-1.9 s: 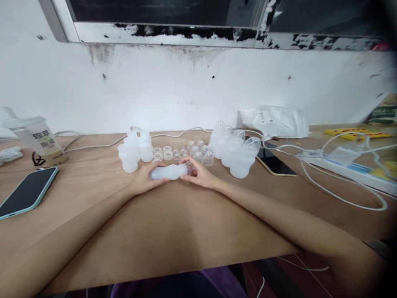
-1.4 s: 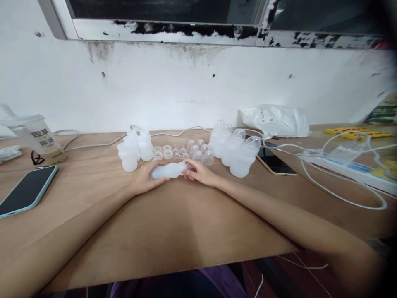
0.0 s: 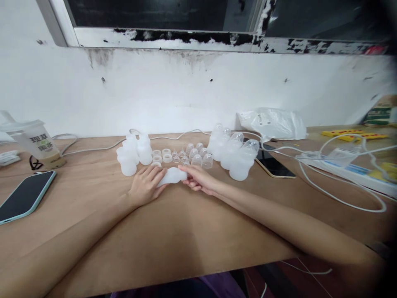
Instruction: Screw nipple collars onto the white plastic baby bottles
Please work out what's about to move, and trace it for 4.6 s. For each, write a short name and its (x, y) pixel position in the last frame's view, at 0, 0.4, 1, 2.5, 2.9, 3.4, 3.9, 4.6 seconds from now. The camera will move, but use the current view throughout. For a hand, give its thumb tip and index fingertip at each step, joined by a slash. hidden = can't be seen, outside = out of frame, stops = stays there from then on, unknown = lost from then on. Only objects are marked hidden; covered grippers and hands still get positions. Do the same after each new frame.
white plastic baby bottle: (170, 176) (165, 172) (162, 168) (165, 173) (168, 177) (168, 176) (180, 179) (215, 154)
clear collar with nipple: (184, 175) (179, 165) (175, 160) (179, 166) (183, 170) (183, 169) (191, 165) (217, 137)
clear dome bottle cap: (207, 161) (206, 161) (195, 175) (191, 165) (188, 168) (188, 167) (194, 161) (218, 130)
left hand: (165, 184)/(168, 170) (165, 180)/(163, 168) (163, 174)/(159, 166) (166, 179)/(162, 169) (169, 184)/(165, 172) (169, 183)/(167, 173) (173, 188)/(176, 176) (173, 188)/(177, 180)
right hand: (178, 166)/(181, 176) (205, 156)/(203, 151) (192, 176)/(192, 168) (189, 168)/(187, 158) (185, 175)/(183, 163) (180, 178)/(182, 163) (190, 175)/(188, 156) (211, 147)/(213, 134)

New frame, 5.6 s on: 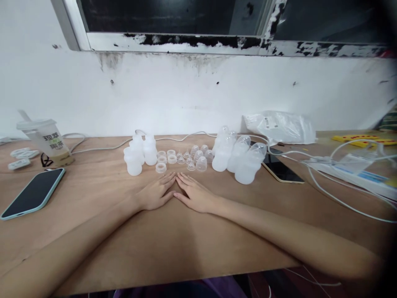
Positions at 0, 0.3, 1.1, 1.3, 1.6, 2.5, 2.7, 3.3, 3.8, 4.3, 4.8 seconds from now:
clear screw collar ring: (161, 167) (161, 167) (161, 167) (161, 167) (162, 168) (171, 180) (170, 180) (169, 177) (172, 178) (176, 173) (176, 175)
clear silicone nipple: (191, 166) (191, 166) (191, 166) (191, 166) (190, 168) (185, 179) (184, 179) (183, 175) (185, 168) (179, 171) (179, 174)
left hand: (175, 193)/(179, 178) (175, 192)/(178, 178) (175, 191)/(179, 179) (170, 184)/(172, 183) (165, 180)/(165, 171) (173, 185)/(175, 175) (173, 185)/(174, 175) (171, 181)/(172, 169) (174, 183)/(173, 171) (179, 179)/(178, 166) (177, 180)/(178, 169)
right hand: (175, 197)/(174, 179) (175, 195)/(175, 179) (177, 193)/(175, 180) (182, 186)/(180, 182) (189, 174)/(189, 161) (185, 178)/(182, 176) (183, 183)/(181, 177) (185, 177)/(180, 173) (186, 172)/(185, 169) (181, 178)/(180, 174) (181, 177)/(179, 168)

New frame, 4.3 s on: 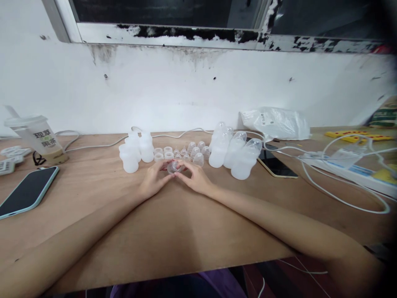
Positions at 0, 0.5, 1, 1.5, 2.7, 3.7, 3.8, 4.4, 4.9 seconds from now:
clear silicone nipple: (176, 166) (175, 169) (176, 171) (178, 172) (176, 178) (174, 177) stops
left hand: (175, 175)/(174, 161) (173, 176)/(175, 164) (175, 176)/(175, 166) (177, 179)/(180, 168) (173, 177)/(173, 173) (171, 179)/(171, 174) stops

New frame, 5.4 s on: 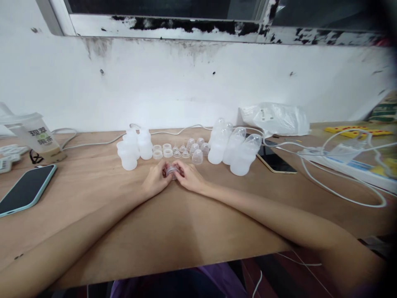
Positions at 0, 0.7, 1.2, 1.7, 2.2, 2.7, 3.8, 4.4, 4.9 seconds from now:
left hand: (172, 174)/(170, 171) (173, 170)/(171, 168) (173, 169)/(171, 169) (172, 170)/(171, 169) (172, 170)/(170, 168) (170, 170)/(170, 169) (170, 172)/(170, 168) (170, 172)/(169, 170) (155, 162)/(148, 148)

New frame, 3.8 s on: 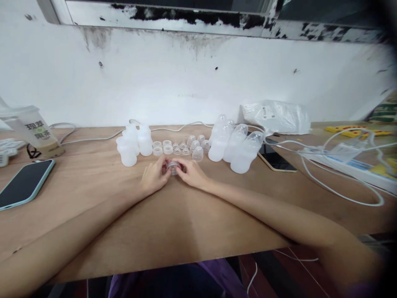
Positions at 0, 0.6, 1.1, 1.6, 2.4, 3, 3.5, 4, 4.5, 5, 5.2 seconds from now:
clear screw collar ring: (173, 168) (173, 166) (175, 162) (184, 161) (187, 155) (185, 168) (185, 163) (184, 163) (185, 164) (184, 164) (177, 154)
clear silicone nipple: (174, 171) (173, 171) (171, 162) (186, 162) (191, 155) (189, 168) (189, 163) (189, 163) (189, 165) (183, 156) (181, 153)
white plastic baby bottle: (127, 154) (127, 154) (127, 154) (135, 155) (165, 158) (169, 169) (167, 165) (167, 165) (169, 167) (171, 165) (164, 161)
left hand: (170, 169)/(170, 164) (170, 169)/(169, 166) (156, 158)/(149, 144) (144, 157)/(132, 149) (168, 167)/(166, 154) (165, 175)/(173, 161) (164, 171)/(168, 156) (165, 171)/(169, 156) (166, 173)/(168, 159) (164, 171)/(169, 158) (164, 168)/(161, 155)
right hand: (177, 167)/(168, 162) (176, 170)/(168, 163) (174, 169)/(173, 157) (181, 168)/(180, 155) (184, 161)/(187, 148) (182, 169)/(182, 171) (181, 170)/(179, 158) (180, 170)/(177, 160) (179, 171)/(179, 162) (182, 157)/(183, 170) (197, 149)/(193, 144)

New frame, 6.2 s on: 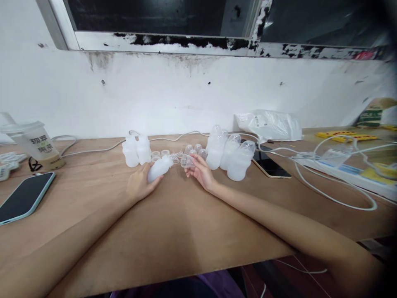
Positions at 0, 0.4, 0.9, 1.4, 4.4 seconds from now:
clear screw collar ring: (171, 160) (174, 163) (177, 168) (180, 170) (226, 150)
clear silicone nipple: (176, 157) (178, 160) (182, 166) (185, 168) (229, 143)
white plastic baby bottle: (159, 168) (161, 171) (165, 175) (167, 178) (220, 166)
clear dome bottle cap: (187, 162) (184, 163) (186, 166) (186, 168) (230, 143)
left hand: (161, 176)/(156, 165) (163, 178)/(159, 166) (166, 182)/(162, 166) (168, 185)/(165, 171) unknown
right hand: (191, 159)/(190, 157) (189, 163)/(187, 158) (184, 170)/(182, 161) (181, 175)/(182, 163) unknown

